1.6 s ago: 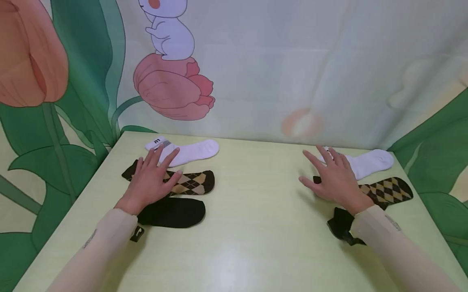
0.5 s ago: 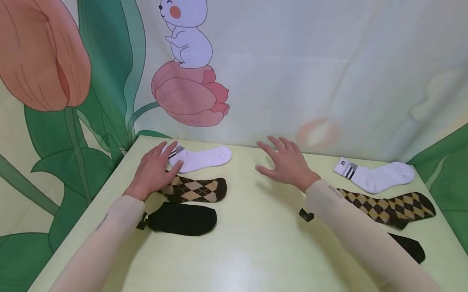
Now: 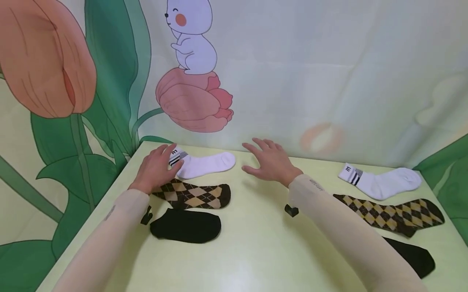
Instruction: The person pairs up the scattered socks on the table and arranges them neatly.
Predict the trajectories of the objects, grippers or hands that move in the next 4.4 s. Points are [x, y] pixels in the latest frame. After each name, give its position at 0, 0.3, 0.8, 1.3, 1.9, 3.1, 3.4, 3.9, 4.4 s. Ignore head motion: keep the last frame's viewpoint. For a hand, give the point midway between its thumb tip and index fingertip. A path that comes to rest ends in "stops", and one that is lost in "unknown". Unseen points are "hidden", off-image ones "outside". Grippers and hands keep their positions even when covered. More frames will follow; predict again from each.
left hand: [180, 152] [180, 152] [180, 153] [179, 154] [179, 156] [176, 153] [174, 151] stops
right hand: [237, 155] [230, 154] [224, 155] [219, 157] [218, 159] [220, 159] [221, 156] [221, 152] [227, 149]

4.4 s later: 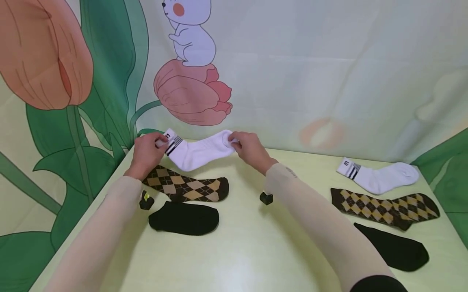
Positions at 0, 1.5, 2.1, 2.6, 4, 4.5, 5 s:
white sock with black stripes: [200, 152] [222, 170] [231, 179] [242, 189] [280, 223] [288, 233] [291, 241]
left hand: [170, 143] [186, 157] [194, 164] [203, 173] [232, 203] [238, 212] [240, 218]
right hand: [225, 143] [249, 158] [260, 168] [271, 176] [308, 206] [315, 216] [318, 222]

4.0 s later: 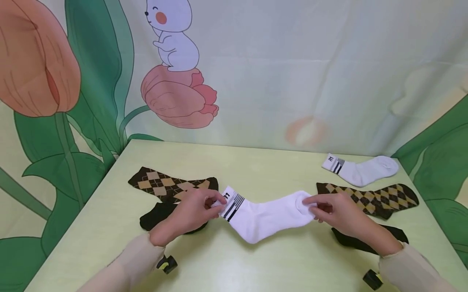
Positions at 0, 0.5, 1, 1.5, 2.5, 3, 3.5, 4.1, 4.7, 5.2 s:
white sock with black stripes: [267, 218] [274, 228] [277, 235] [278, 237] [278, 241] stops
left hand: [220, 201] [226, 209] [229, 215] [231, 218] [231, 221] stops
right hand: [293, 201] [301, 210] [303, 216] [304, 218] [302, 222] stops

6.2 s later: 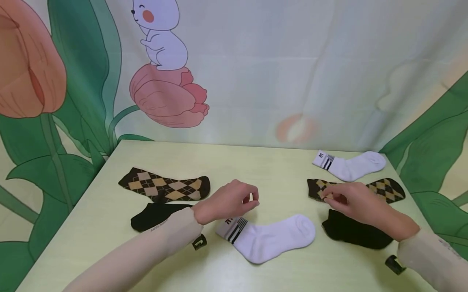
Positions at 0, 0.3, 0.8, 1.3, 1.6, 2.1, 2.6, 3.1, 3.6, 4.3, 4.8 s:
left hand: [249, 199] [258, 187] [276, 170] [293, 163] [298, 161] [301, 160] [306, 157] [308, 159] [312, 164] [307, 168] [312, 168]
right hand: [309, 194] [316, 184] [326, 168] [334, 158] [338, 156] [347, 154] [352, 155] [352, 156] [349, 160] stops

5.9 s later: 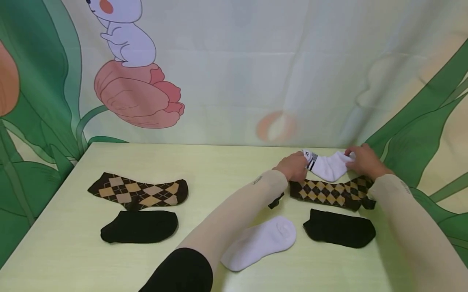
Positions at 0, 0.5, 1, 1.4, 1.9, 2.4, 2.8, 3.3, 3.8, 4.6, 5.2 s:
white sock with black stripes: [331, 167] [330, 168] [333, 169] [333, 167] [335, 164] [339, 166] [339, 168] [339, 175] [334, 181] [324, 187] [310, 194]
left hand: [291, 168] [292, 164] [293, 162] [288, 159] [287, 158] [290, 159] [289, 160] [286, 166] [282, 169] [268, 175] [254, 181]
right hand: [329, 158] [329, 154] [333, 152] [334, 151] [340, 149] [344, 148] [344, 151] [345, 156] [344, 161] [337, 171] [326, 178]

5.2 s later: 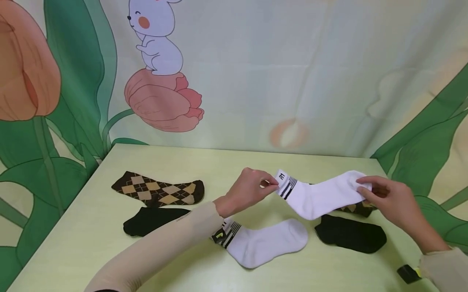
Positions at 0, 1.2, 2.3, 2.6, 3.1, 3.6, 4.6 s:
white sock with black stripes: [322, 197] [299, 205] [274, 221] [271, 225] [266, 231] [264, 236] [264, 240]
left hand: [268, 183] [246, 192] [224, 207] [220, 211] [216, 214] [215, 219] [215, 224]
right hand: [338, 183] [319, 191] [298, 203] [295, 206] [289, 211] [287, 215] [286, 223]

